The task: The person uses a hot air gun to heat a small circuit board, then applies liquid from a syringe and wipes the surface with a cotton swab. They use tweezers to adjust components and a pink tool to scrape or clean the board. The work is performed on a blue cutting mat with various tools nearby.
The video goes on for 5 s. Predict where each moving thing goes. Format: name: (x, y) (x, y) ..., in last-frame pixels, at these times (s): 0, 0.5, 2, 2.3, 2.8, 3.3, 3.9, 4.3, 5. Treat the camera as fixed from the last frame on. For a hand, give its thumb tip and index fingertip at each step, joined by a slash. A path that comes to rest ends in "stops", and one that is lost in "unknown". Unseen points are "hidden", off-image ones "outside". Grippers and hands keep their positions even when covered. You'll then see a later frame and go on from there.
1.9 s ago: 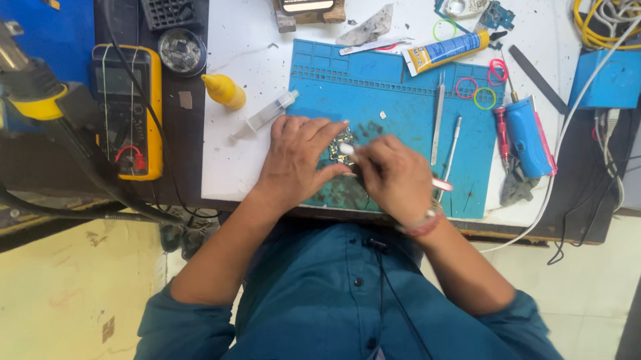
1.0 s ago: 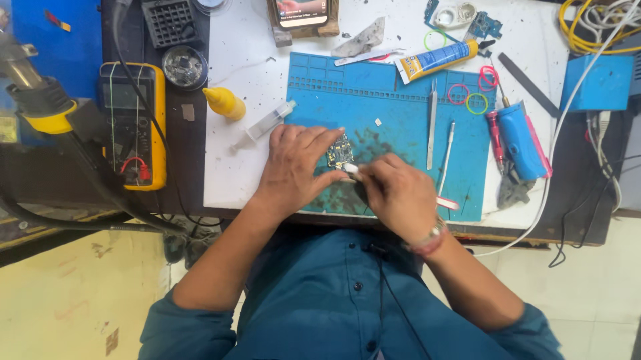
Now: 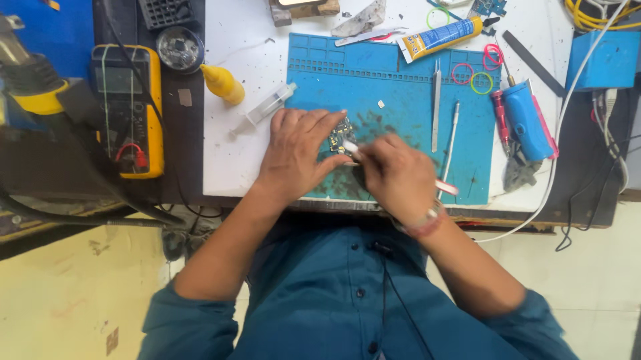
white and red toothbrush: (401, 168) (389, 161) (415, 160) (402, 158) (409, 166) (410, 164) (407, 168) (390, 153) (398, 162)
left hand: (347, 160)/(343, 110) (346, 163)/(341, 115) (348, 159)/(341, 118) (346, 161)/(340, 119) stops
right hand: (355, 148)/(360, 149) (354, 151)/(359, 150) (370, 159)/(373, 158) (362, 151)/(364, 150) (360, 151)/(363, 151) (357, 150)/(364, 151) (358, 157)/(358, 154) (357, 155)/(357, 152) (359, 148)/(360, 147)

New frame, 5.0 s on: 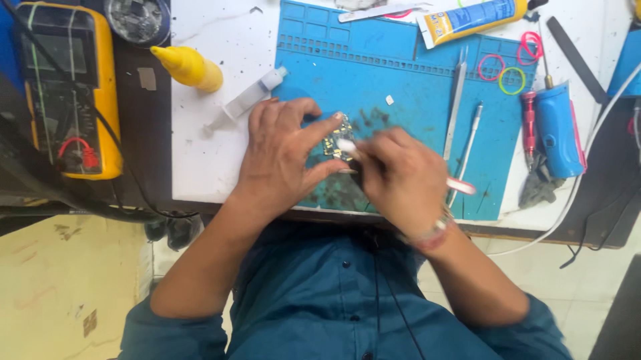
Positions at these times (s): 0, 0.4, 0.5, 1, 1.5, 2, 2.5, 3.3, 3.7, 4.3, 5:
small circuit board: (339, 139) (336, 135) (339, 138) (338, 139) (337, 157) (346, 151) (347, 150) (346, 148) (348, 150) (346, 143) (348, 140)
white and red toothbrush: (407, 167) (398, 161) (415, 188) (463, 149) (471, 138) (474, 136) (474, 136) (474, 136) (474, 136) (500, 123) (520, 129)
left hand: (344, 165)/(338, 113) (343, 168)/(337, 116) (343, 168)/(336, 115) (344, 170)/(338, 112) (341, 183)/(340, 112) (340, 171)/(338, 123) (340, 170)/(337, 121) (340, 169)/(337, 122) (339, 169)/(335, 125) (338, 168)/(331, 120) (341, 161)/(333, 119)
right hand: (360, 145)/(361, 144) (353, 152)/(360, 154) (361, 168)/(370, 168) (448, 135)/(447, 126) (464, 134)/(460, 114) (366, 179)/(386, 145) (364, 169)/(386, 140) (364, 167)/(384, 136) (364, 167)/(384, 136) (449, 130)/(468, 118) (455, 118)/(459, 119)

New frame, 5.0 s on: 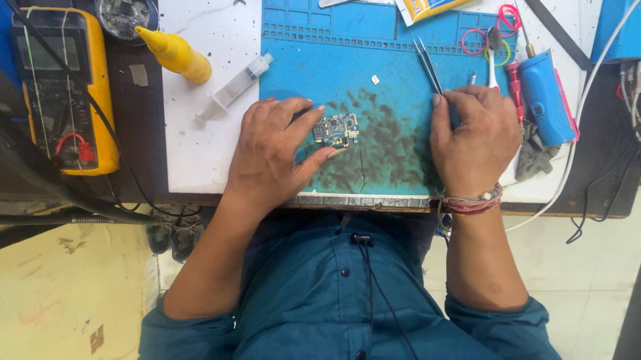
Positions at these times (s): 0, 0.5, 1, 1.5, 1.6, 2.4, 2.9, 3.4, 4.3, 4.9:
straight steel tweezers: (436, 84) (428, 86) (427, 99) stops
curved steel tweezers: hidden hidden hidden (452, 18) (428, 38) (403, 58) stops
pink utility knife: (567, 105) (567, 105) (567, 105) (567, 105) (567, 105) (558, 99) (537, 101) (414, 148) (423, 149) (406, 153)
pink rubber band: hidden hidden hidden (435, 16) (418, 22) (393, 50) stops
left hand: (331, 153)/(319, 110) (328, 151)/(319, 109) (329, 151)/(317, 112) (330, 151)/(318, 110) (330, 151)/(319, 110) (331, 153)/(320, 117) (334, 153)/(320, 119) (343, 155)/(328, 118) (346, 157)/(329, 122) (344, 157)/(332, 123)
right hand: (442, 101)/(447, 102) (440, 85)/(446, 82) unknown

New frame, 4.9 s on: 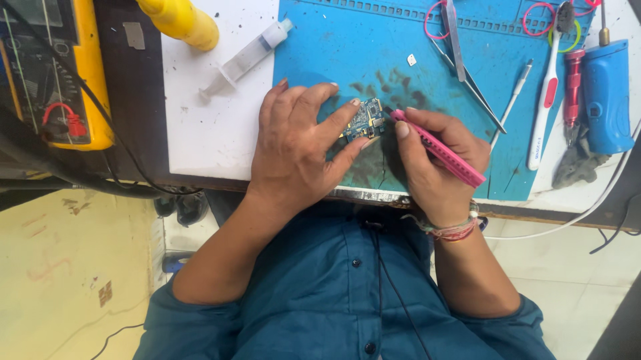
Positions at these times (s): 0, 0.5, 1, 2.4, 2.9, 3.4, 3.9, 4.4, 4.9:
right hand: (404, 123)/(411, 112) (396, 123)/(402, 111) (394, 124)/(400, 112) (392, 126)/(398, 116) (392, 127)/(398, 117) (392, 127)/(398, 116) (392, 128)/(398, 117) (391, 127)/(397, 116) (392, 128)/(399, 120)

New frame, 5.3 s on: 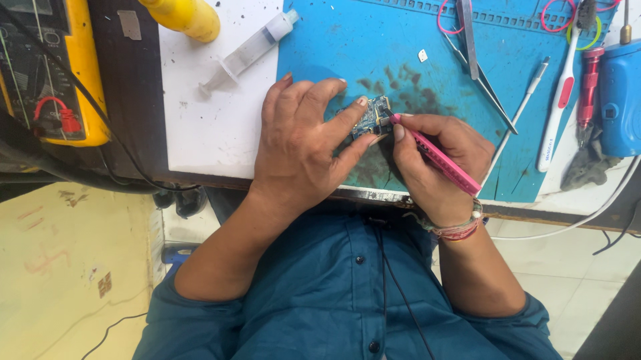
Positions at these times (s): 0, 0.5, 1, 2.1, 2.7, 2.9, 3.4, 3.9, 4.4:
pink utility knife: (436, 153) (436, 153) (436, 154) (434, 153) (439, 153) (444, 151) (435, 199) (445, 172) (431, 144)
left hand: (372, 141)/(361, 104) (372, 141)/(361, 104) (372, 142)/(361, 104) (371, 142)/(360, 103) (371, 141)/(360, 104) (377, 146)/(356, 103) (358, 176)/(349, 162) (376, 166)/(366, 110) (377, 152)/(357, 78)
right hand: (398, 127)/(406, 117) (399, 127)/(407, 117) (400, 127)/(407, 119) (398, 126)/(406, 116) (404, 125)/(412, 117) (410, 120)/(421, 112) (390, 190)/(399, 173) (419, 142)/(428, 133) (397, 120)/(407, 109)

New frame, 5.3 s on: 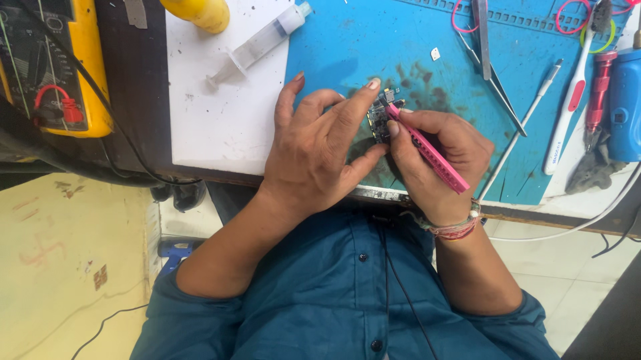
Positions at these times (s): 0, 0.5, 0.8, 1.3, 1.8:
pink utility knife: (428, 149) (428, 153) (428, 153) (430, 155) (455, 144)
left hand: (382, 150)/(373, 80) (382, 149)/(373, 88) (383, 148)/(373, 90) (382, 149)/(371, 92) (366, 153)/(381, 80)
right hand: (395, 123)/(404, 115) (395, 126)/(404, 118) (396, 125)/(404, 119) (399, 125)/(408, 120) (426, 113)/(442, 104)

